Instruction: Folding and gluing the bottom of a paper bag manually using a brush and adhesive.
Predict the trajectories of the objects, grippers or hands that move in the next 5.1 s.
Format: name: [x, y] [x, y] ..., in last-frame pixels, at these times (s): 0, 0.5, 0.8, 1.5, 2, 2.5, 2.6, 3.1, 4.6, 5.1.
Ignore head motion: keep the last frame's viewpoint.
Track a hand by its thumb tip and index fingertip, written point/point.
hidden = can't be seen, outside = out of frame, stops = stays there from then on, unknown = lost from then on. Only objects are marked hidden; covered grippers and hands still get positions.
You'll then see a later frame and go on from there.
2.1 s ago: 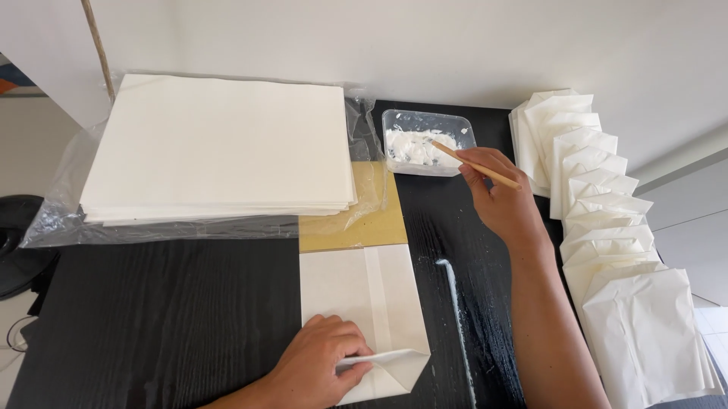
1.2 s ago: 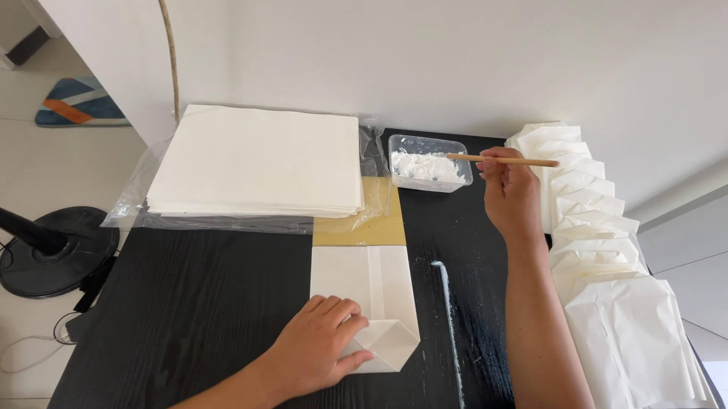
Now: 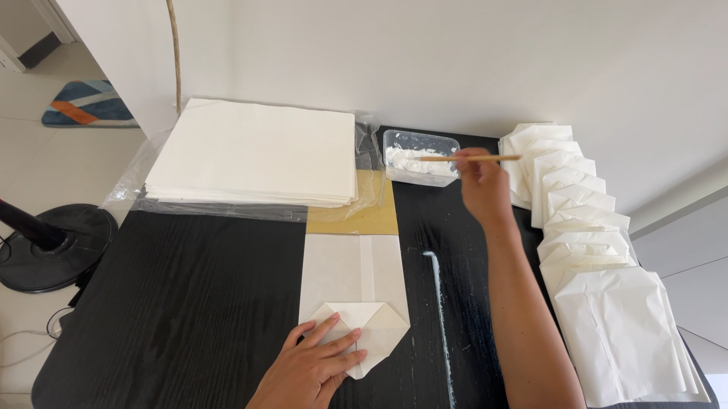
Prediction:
wooden-handled glue brush: [466, 158] [507, 147] [522, 145] [493, 302] [466, 321] [481, 352] [484, 358] [494, 366] [499, 323] [505, 398]
left hand: [349, 369]/[366, 355] [349, 374]/[368, 367] [353, 377]/[369, 368] [359, 378]/[337, 302] [365, 378]/[350, 316] [361, 384]/[350, 318] [361, 384]/[350, 318] [362, 382]/[350, 319] [361, 385]/[363, 327] [361, 385]/[350, 320]
right hand: [464, 158]/[457, 158] [530, 133]/[511, 142] [538, 130]/[527, 137] [444, 322]/[444, 295] [405, 343]/[410, 334] [417, 372]/[424, 365] [421, 375]/[427, 368] [456, 364]/[460, 355] [448, 320]/[455, 332] [445, 382]/[450, 362]

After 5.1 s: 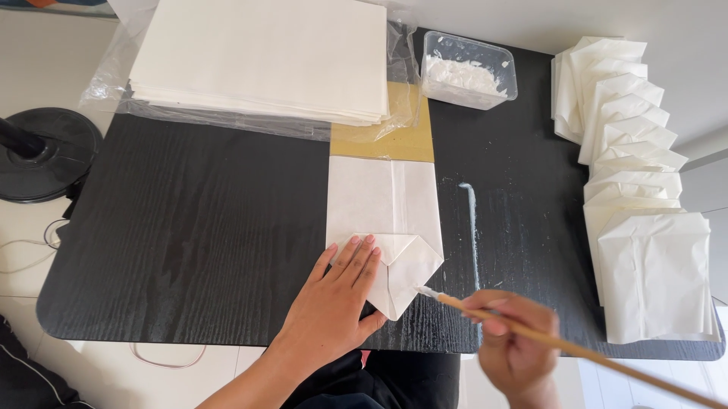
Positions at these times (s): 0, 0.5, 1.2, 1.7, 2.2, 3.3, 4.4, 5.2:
wooden-handled glue brush: [563, 344] [553, 361] [558, 352] [554, 326] [534, 341] [558, 316] [530, 305] [532, 278]
left hand: [385, 315]/[378, 251] [384, 318]/[376, 250] [384, 317]/[376, 251] [385, 318]/[376, 251] [386, 317]/[376, 251] [385, 319]/[377, 252] [389, 316]/[368, 246] [381, 320]/[358, 249]
right hand: [494, 324]/[498, 303] [479, 351]/[478, 331] [521, 349]/[510, 325] [513, 324]/[491, 314] [473, 321]/[460, 311] [519, 307]/[509, 299] [465, 302]/[460, 304] [477, 277]/[463, 279]

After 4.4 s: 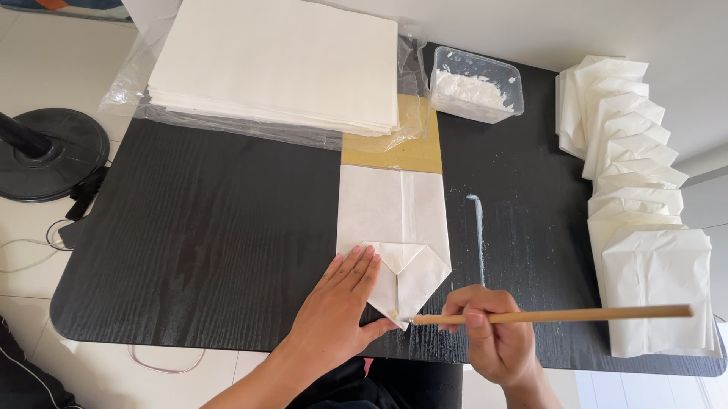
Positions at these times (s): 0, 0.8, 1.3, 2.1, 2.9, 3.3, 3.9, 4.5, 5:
wooden-handled glue brush: [540, 316] [542, 290] [553, 286] [540, 305] [516, 299] [563, 311] [532, 289] [575, 312] [513, 290]
left hand: [396, 324]/[377, 254] [388, 328]/[367, 257] [388, 328]/[366, 258] [389, 328]/[366, 258] [394, 343]/[366, 257] stops
right hand: [476, 312]/[470, 313] [487, 288]/[473, 289] [499, 285]/[489, 282] [480, 301]/[471, 296] [466, 304]/[457, 302] [511, 310]/[498, 311] [484, 291]/[477, 288] [508, 301]/[499, 297] [451, 292]/[442, 283]

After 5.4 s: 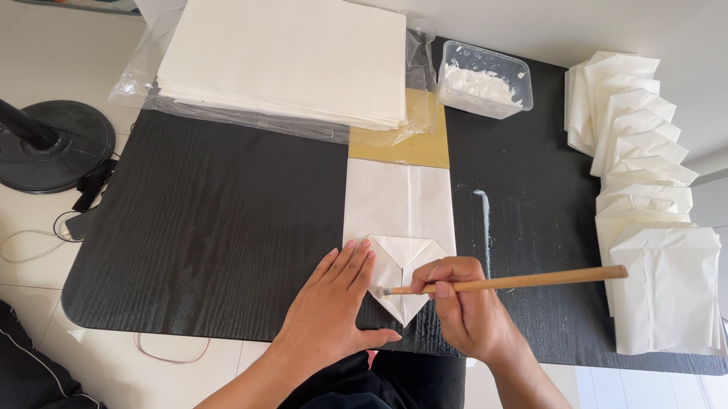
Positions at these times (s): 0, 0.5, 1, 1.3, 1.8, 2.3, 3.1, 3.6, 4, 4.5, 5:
wooden-handled glue brush: [500, 282] [575, 302] [523, 295] [503, 283] [515, 283] [565, 298] [534, 292] [580, 305] [555, 299] [576, 343] [549, 316]
left hand: [398, 337]/[373, 249] [397, 339]/[366, 243] stops
right hand: [444, 285]/[435, 278] [531, 291]/[520, 284] [460, 293]/[452, 280] [447, 284]/[439, 275] [474, 281]/[467, 277] [516, 293]/[509, 290] [496, 290]/[486, 287] [541, 300]/[530, 297] [513, 296]/[504, 292] [530, 329]/[526, 315] [513, 311]/[504, 308]

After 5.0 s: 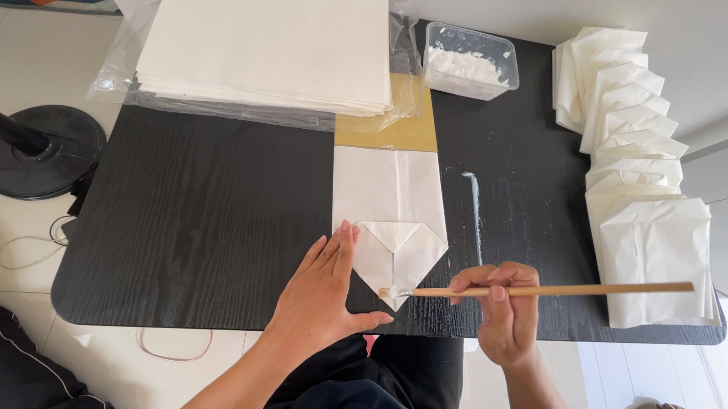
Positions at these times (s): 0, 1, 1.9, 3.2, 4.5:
wooden-handled glue brush: [535, 291] [568, 300] [566, 309] [586, 249] [518, 99]
white paper bag: [390, 222] [390, 222] [389, 223] [390, 223] [386, 255]
yellow cardboard template: [387, 123] [387, 123] [387, 123] [387, 123] [385, 140]
left hand: [390, 322]/[351, 226] [390, 321]/[352, 227] [390, 324]/[353, 227] [389, 332]/[356, 233] [375, 340]/[357, 268]
right hand: [500, 288]/[491, 286] [523, 295]/[517, 293] [522, 305]/[515, 301] [578, 241]/[578, 233] [502, 174]/[517, 132]

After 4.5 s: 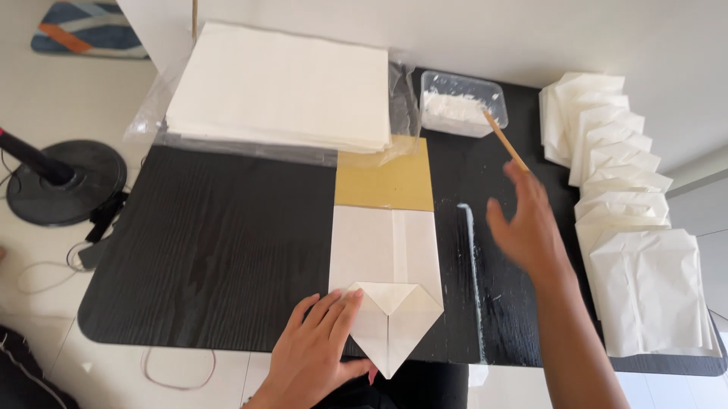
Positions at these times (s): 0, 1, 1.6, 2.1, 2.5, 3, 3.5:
white paper bag: [386, 283] [385, 285] [387, 276] [385, 278] [378, 291] [372, 325] [376, 314]
yellow cardboard template: [384, 176] [385, 183] [387, 179] [384, 181] [382, 194] [387, 209] [400, 196]
left hand: [375, 367]/[358, 296] [379, 360]/[363, 297] [388, 340]/[364, 273] [386, 317]/[372, 304] [373, 367]/[372, 337] [358, 396]/[361, 377] [360, 387]/[366, 359]
right hand: [491, 208]/[504, 170] [405, 360]/[420, 311] [399, 341]/[423, 299] [395, 323]/[400, 301] [380, 376]/[379, 340] [400, 206]/[425, 176] [425, 191]/[451, 168]

